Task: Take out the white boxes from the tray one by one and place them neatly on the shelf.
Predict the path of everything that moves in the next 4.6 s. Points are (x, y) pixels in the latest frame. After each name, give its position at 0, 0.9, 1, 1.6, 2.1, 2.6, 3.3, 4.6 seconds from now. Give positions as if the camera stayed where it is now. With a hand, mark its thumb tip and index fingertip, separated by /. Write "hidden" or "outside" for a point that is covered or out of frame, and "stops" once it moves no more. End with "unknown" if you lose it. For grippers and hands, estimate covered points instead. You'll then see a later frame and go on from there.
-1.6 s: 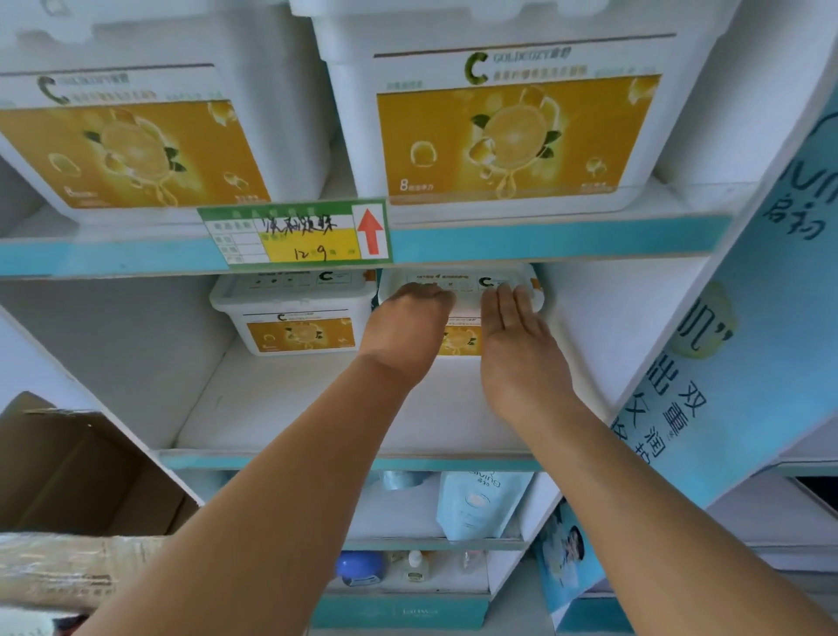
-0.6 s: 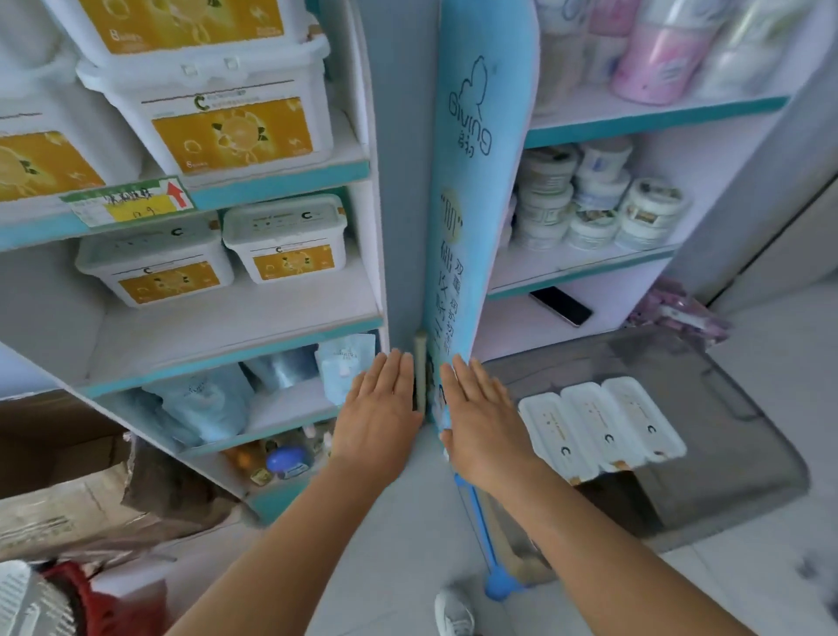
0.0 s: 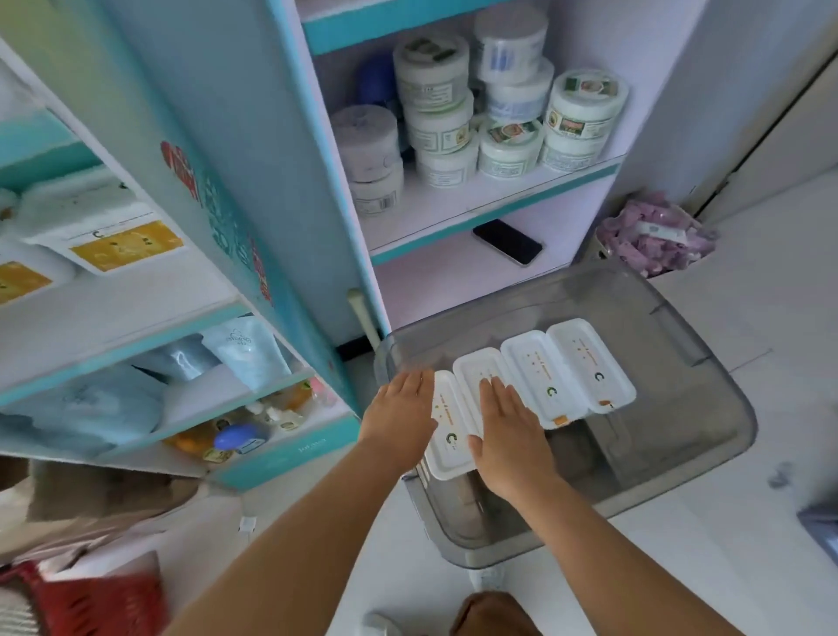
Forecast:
white lidded box with yellow label: (490, 380) (495, 394) (496, 397) (510, 392) (516, 392) (298, 387) outside outside
left hand: (439, 409)/(433, 355) (472, 396)/(469, 358) (471, 396)/(466, 358) (484, 398)/(470, 342) (490, 414)/(445, 357) (269, 442)/(186, 394) outside outside
right hand: (466, 427)/(485, 370) (509, 436)/(538, 428) (513, 438)/(530, 433) (539, 434)/(547, 419) (584, 427)/(572, 413) (392, 391)/(372, 382) (13, 390)/outside outside

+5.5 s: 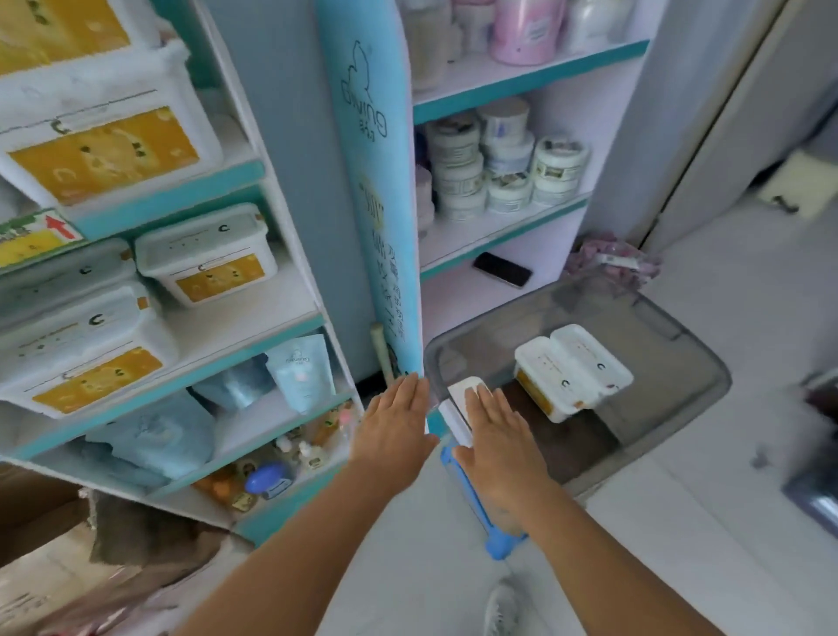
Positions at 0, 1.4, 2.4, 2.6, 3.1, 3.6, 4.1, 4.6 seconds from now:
white lidded box with yellow label: (469, 399) (484, 421) (522, 405) (522, 407) (529, 371) (423, 349) (254, 350) (240, 298)
left hand: (439, 421)/(422, 361) (474, 412)/(489, 377) (498, 407)/(499, 368) (497, 403)/(491, 366) (506, 379)/(484, 342) (390, 379)/(343, 336) (185, 404)/(127, 368) (181, 331)/(137, 314)
right hand: (454, 434)/(470, 379) (503, 451)/(527, 425) (547, 438)/(556, 420) (547, 434)/(559, 412) (575, 395)/(589, 360) (486, 371)/(480, 322) (315, 374)/(303, 314) (281, 306)/(270, 261)

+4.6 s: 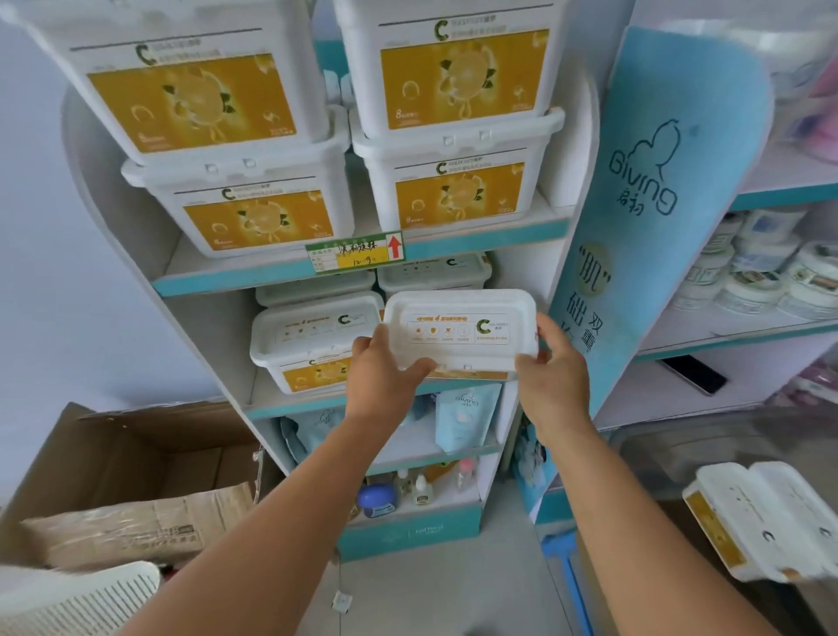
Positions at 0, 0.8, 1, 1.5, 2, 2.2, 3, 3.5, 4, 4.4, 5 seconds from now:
white lidded box with yellow label: (461, 333) (444, 330) (452, 330) stops
white lidded box with yellow label: (744, 522) (744, 522) (744, 522) (744, 522) (744, 522) (744, 522) (744, 522) (745, 535) (766, 526) (782, 491) (612, 402)
left hand: (430, 357)/(392, 328) (418, 370)/(385, 323) (443, 402)/(420, 341) (622, 504)/(620, 432) (790, 534)/(787, 467) (797, 530)/(794, 471) (732, 502)/(745, 476) (730, 509)/(725, 499) (733, 518)/(714, 463) (760, 502)/(726, 437) (590, 445)/(534, 370)
right hand: (527, 360)/(525, 312) (464, 375)/(470, 314) (469, 413)/(486, 344) (625, 525)/(674, 454) (803, 571)/outside (819, 575)/outside (775, 550)/(821, 565) (794, 586)/(791, 592) outside outside (727, 427)/(714, 415)

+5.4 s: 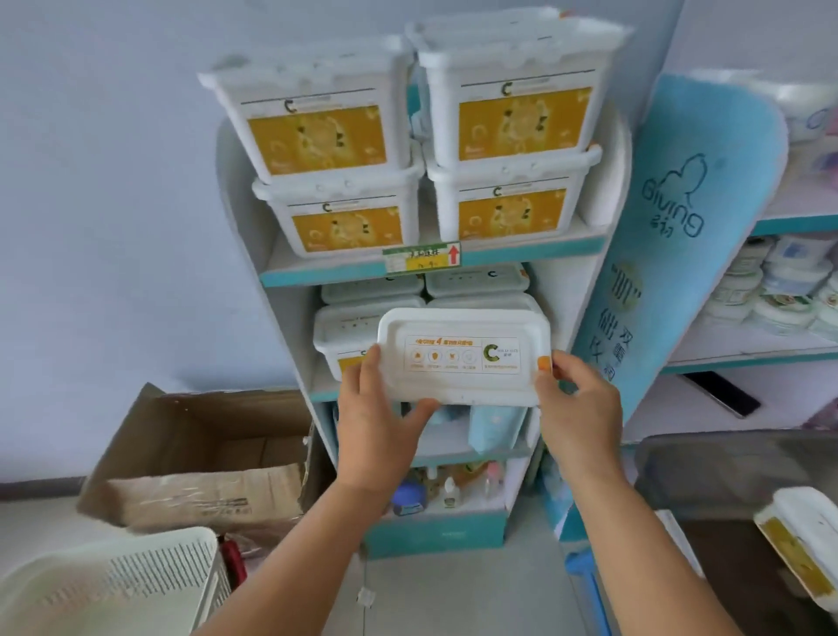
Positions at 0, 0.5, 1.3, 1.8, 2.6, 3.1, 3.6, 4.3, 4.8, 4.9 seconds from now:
white lidded box with yellow label: (465, 357) (384, 331) (368, 309) stops
white lidded box with yellow label: (805, 543) (805, 543) (805, 543) (805, 543) (805, 543) (805, 543) (805, 543) (828, 552) outside outside
left hand: (432, 397)/(379, 339) (355, 368)/(301, 326) (351, 350)/(318, 298) (370, 377)/(353, 320) (665, 453)/(677, 391) (813, 499)/(826, 442) (823, 507)/outside (809, 527)/(804, 492) (819, 524)/(807, 483) (828, 518)/(813, 476)
right hand: (547, 361)/(535, 356) (453, 326)/(446, 319) (398, 329)/(419, 280) (388, 377)/(416, 310) (673, 475)/(726, 431) (836, 536)/outside outside outside outside outside

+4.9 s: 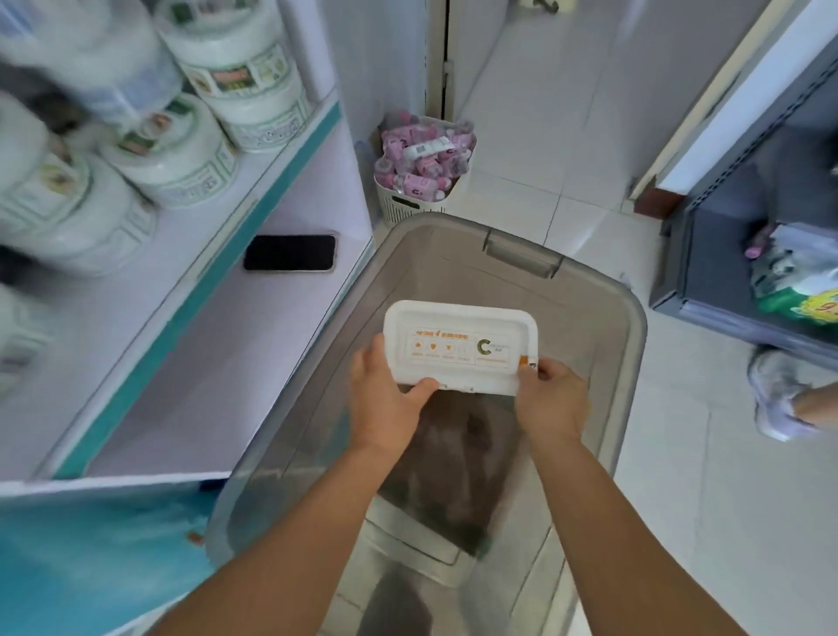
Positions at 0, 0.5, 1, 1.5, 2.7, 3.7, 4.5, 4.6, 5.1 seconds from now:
white lidded box with yellow label: (461, 348) (394, 437) hidden hidden hidden hidden hidden hidden hidden
left hand: (430, 378)/(394, 336) (364, 536)/(242, 481) unknown
right hand: (533, 364)/(525, 357) (538, 422)/(516, 413) unknown

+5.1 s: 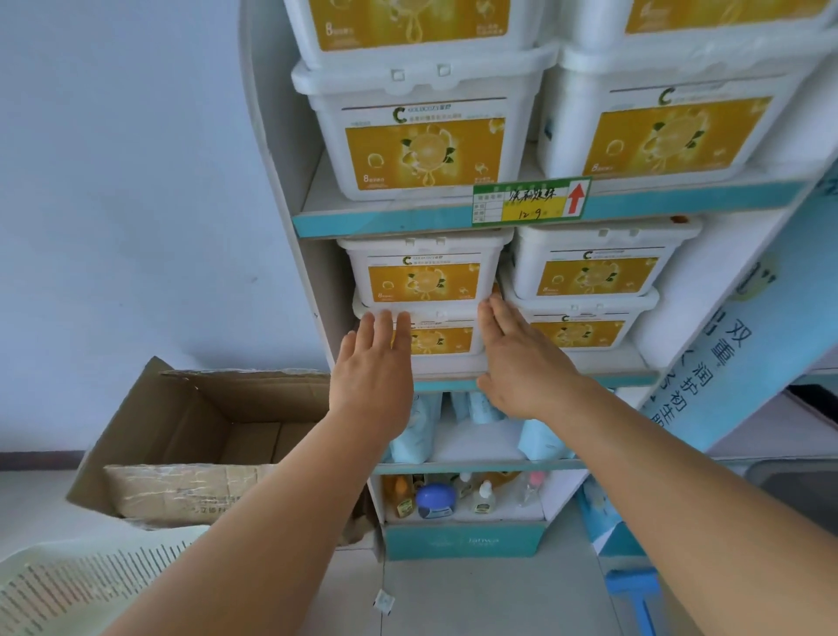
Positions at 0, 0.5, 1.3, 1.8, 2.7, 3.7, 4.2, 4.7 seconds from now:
left hand: (405, 373)/(406, 298) (417, 279)/(382, 144) (367, 100)/outside (346, 105)/outside (526, 39)/outside (620, 56)/outside (641, 23)/outside (663, 18)/outside
right hand: (486, 364)/(485, 290) (469, 302)/(489, 185) (500, 50)/outside (521, 3)/outside (689, 19)/outside (791, 38)/outside (787, 26)/outside (822, 20)/outside

